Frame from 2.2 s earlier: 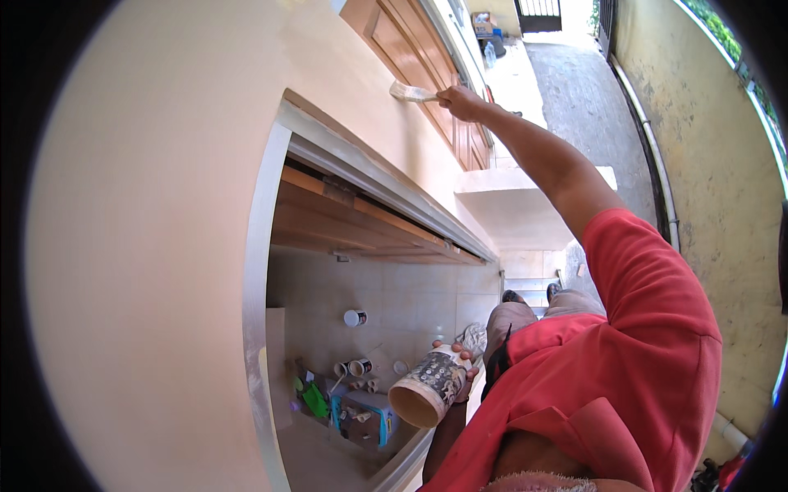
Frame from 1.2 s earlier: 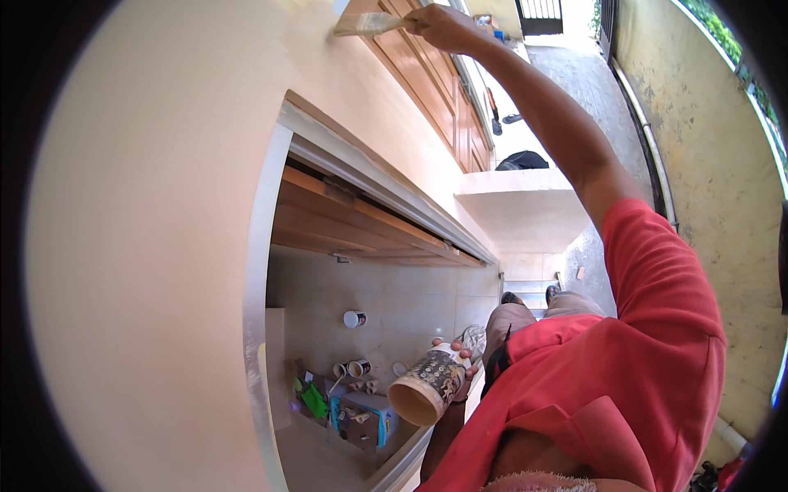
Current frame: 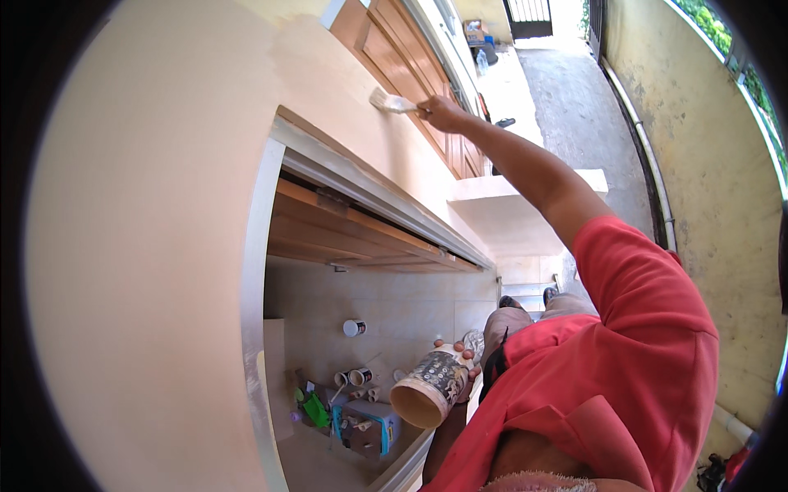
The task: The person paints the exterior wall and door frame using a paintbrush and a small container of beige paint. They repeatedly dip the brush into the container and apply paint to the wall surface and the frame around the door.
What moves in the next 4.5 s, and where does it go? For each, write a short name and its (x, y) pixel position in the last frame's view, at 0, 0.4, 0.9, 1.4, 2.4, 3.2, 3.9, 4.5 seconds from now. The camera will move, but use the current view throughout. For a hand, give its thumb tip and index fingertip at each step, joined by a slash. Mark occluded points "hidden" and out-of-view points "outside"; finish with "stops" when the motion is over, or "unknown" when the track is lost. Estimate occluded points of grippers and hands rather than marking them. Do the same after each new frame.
flat paintbrush: (396, 103) (401, 117) (334, 37) (416, 138) (308, 11) (461, 176) (570, 255) (585, 267)
small paint container with dark label: (432, 387) (433, 388) (434, 389) (433, 391) (434, 391) (424, 384) (448, 312) (466, 297)
left hand: (429, 362)/(435, 344) (429, 362)/(434, 344) (431, 363)/(435, 346) (429, 365)/(435, 347) (429, 366)/(435, 348) (425, 357)/(433, 340) (458, 292)/(477, 273) (480, 283)/(507, 264)
right hand: (419, 113)/(416, 110) (424, 102)/(422, 104) (369, 48)/(370, 48) (438, 147)/(438, 146) outside (485, 192)/(488, 187) (569, 278)/(571, 287) (580, 297)/(581, 299)

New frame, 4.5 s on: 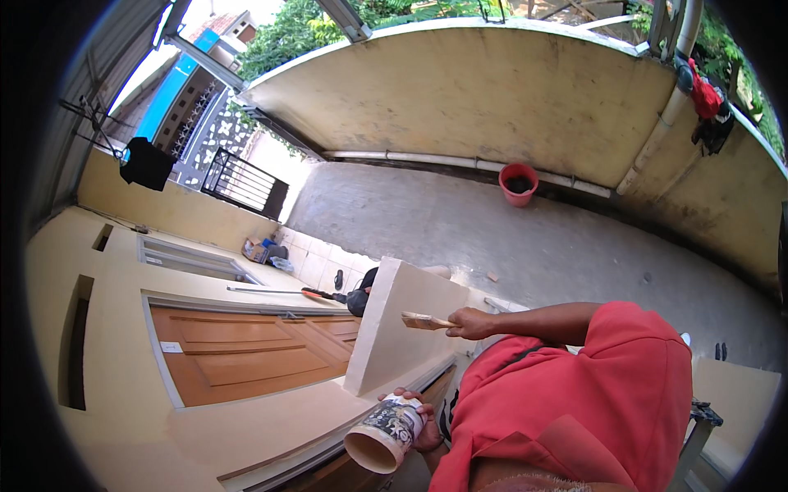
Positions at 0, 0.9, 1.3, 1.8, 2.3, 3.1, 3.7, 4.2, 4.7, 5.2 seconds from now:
flat paintbrush: (426, 322) (425, 343) (400, 341) (379, 326) (391, 325) (405, 317) (395, 309) (369, 331) (355, 331) (330, 391)
small paint container with dark label: (385, 434) (424, 473) (439, 469) (451, 465) (438, 450) (423, 445) (417, 440) (433, 433) (437, 438) (445, 439)
left hand: (381, 421)/(376, 399) (412, 463)/(399, 447) (425, 464)/(409, 451) (434, 459)/(420, 450) (429, 448)/(416, 437) (410, 451)/(403, 427) (402, 442)/(395, 417) (416, 426)/(403, 416) (422, 429)/(408, 422) (431, 436)/(417, 430)
right hand: (447, 335)/(454, 330) (442, 332)/(437, 324) (398, 321)/(392, 326) (379, 312)/(368, 316) (387, 310)/(374, 315) (394, 298)/(378, 306) (382, 292)/(362, 299) (361, 312)/(342, 315) (343, 311)/(331, 314) (342, 382)/(349, 376)

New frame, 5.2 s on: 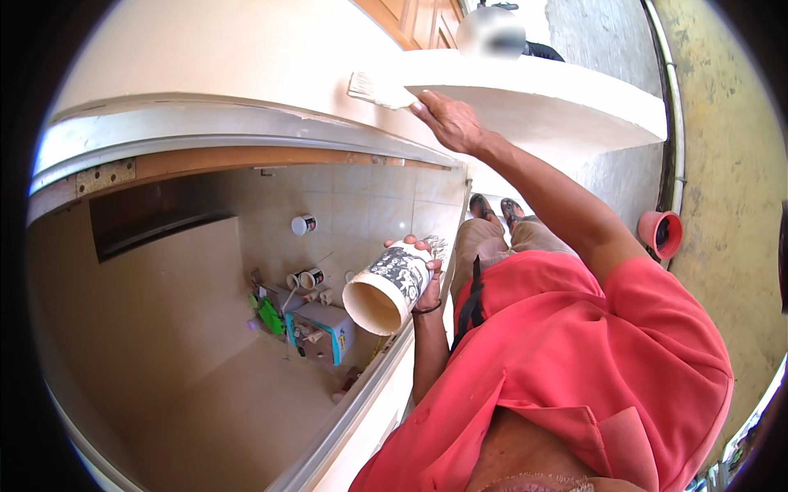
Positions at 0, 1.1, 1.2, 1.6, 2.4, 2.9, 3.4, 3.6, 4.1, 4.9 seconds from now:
flat paintbrush: (385, 92) (379, 83) (404, 95) outside outside outside outside outside outside (347, 27)
right hand: (412, 109)/(423, 110) (411, 88)/(416, 86) (427, 97)/(436, 96) outside outside outside outside outside outside (400, 31)/(371, 10)

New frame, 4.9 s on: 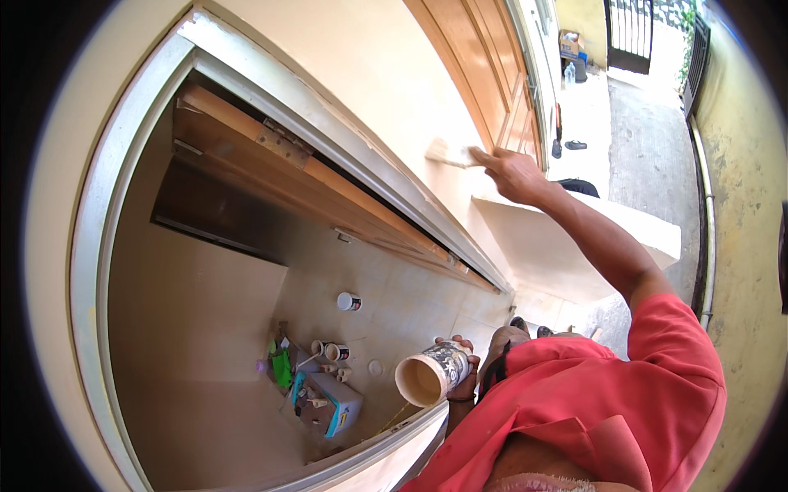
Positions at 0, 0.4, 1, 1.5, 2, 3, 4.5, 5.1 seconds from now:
flat paintbrush: (453, 155) (560, 184) (552, 185) (550, 189) (547, 186) (547, 188) (569, 139) outside
small paint container with dark label: (432, 374) (429, 373) (430, 372) (429, 364) (444, 354) (441, 357) (429, 383) (430, 381)
left hand: (429, 360)/(435, 341) (429, 356)/(434, 339) (431, 349)/(441, 331) (435, 338)/(444, 321) (456, 321)/(476, 315) (446, 325)/(466, 319) (417, 377)/(421, 356) (421, 374)/(424, 354)
right hand: (490, 170)/(473, 146) (574, 200)/(579, 192) (569, 203)/(576, 197) (568, 207)/(574, 204) (568, 206)/(573, 203) (565, 204)/(572, 203) (575, 161)/(583, 162) (348, 2)/(369, 1)

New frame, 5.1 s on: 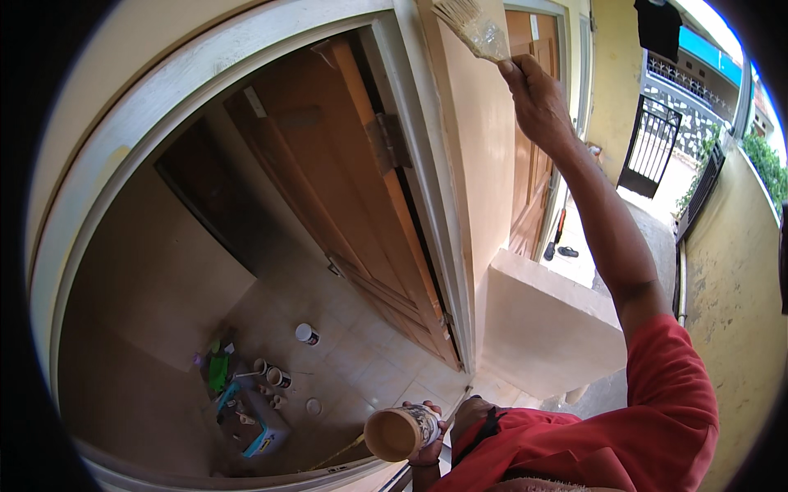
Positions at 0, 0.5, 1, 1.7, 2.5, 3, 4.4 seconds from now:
flat paintbrush: (480, 34) (478, 36) (533, 53) (508, 69) (504, 27) (505, 63) (523, 155)
right hand: (502, 63)/(507, 70) (501, 62)/(515, 72) (547, 84)/(552, 84) (535, 89)/(531, 109) (521, 62)/(508, 73) (514, 99)/(502, 108) (538, 177)/(547, 161)

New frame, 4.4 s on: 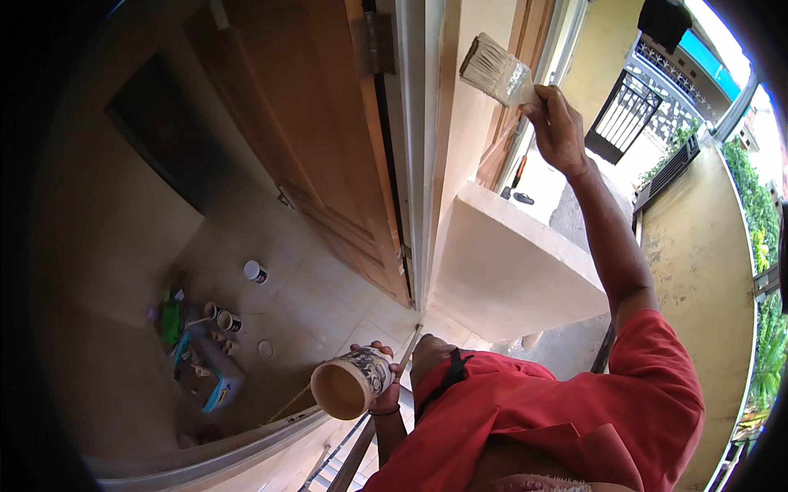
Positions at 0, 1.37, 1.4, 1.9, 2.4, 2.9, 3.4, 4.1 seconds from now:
flat paintbrush: (505, 77) (554, 84) (552, 85) outside outside (542, 25) (498, 27) (478, 81)
right hand: (519, 103)/(531, 89) (564, 104)/(567, 104) (563, 107)/(567, 109) outside/(517, 5) (532, 4)/(547, 16) (566, 58)/(562, 77) (499, 61)/(512, 64) (480, 116)/(495, 114)

